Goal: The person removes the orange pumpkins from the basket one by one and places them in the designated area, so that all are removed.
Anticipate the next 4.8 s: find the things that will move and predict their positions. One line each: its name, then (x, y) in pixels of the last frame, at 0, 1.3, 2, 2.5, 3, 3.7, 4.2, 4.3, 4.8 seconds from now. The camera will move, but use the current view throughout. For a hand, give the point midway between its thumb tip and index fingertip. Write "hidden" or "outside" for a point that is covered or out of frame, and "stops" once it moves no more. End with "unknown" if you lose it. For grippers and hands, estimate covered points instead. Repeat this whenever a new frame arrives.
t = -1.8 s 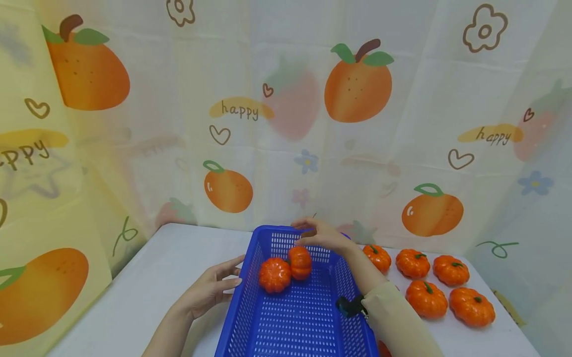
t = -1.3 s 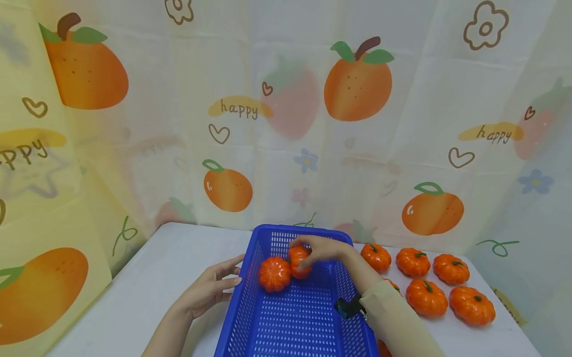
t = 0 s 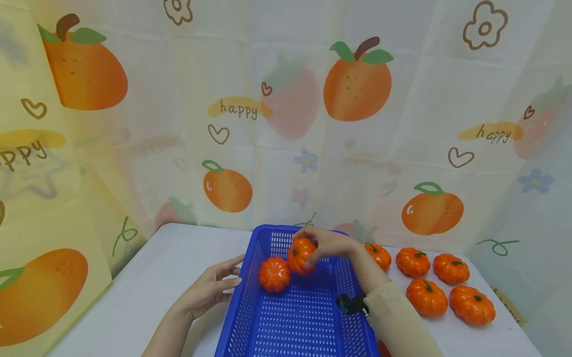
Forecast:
small orange pumpkin: (302, 256) (357, 232) (405, 262) (432, 296) (448, 331) (449, 339) (447, 339) (447, 339) (451, 343)
right hand: (294, 251) (352, 228) (401, 257) (430, 289) (442, 319) (441, 326) (444, 325) stops

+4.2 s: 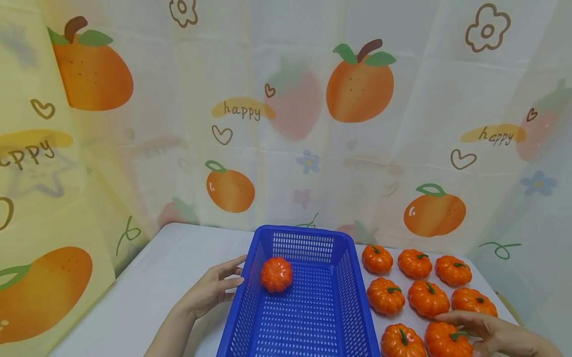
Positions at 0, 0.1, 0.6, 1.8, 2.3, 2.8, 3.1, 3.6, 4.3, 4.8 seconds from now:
small orange pumpkin: (276, 275) (276, 275) (276, 275) (276, 275) (276, 275) (276, 275) (276, 275) (277, 276) (282, 280) (279, 262)
right hand: (446, 327) (446, 327) (447, 324) (360, 223) (306, 211) (268, 242) (266, 262) (273, 277) (278, 278) (275, 259)

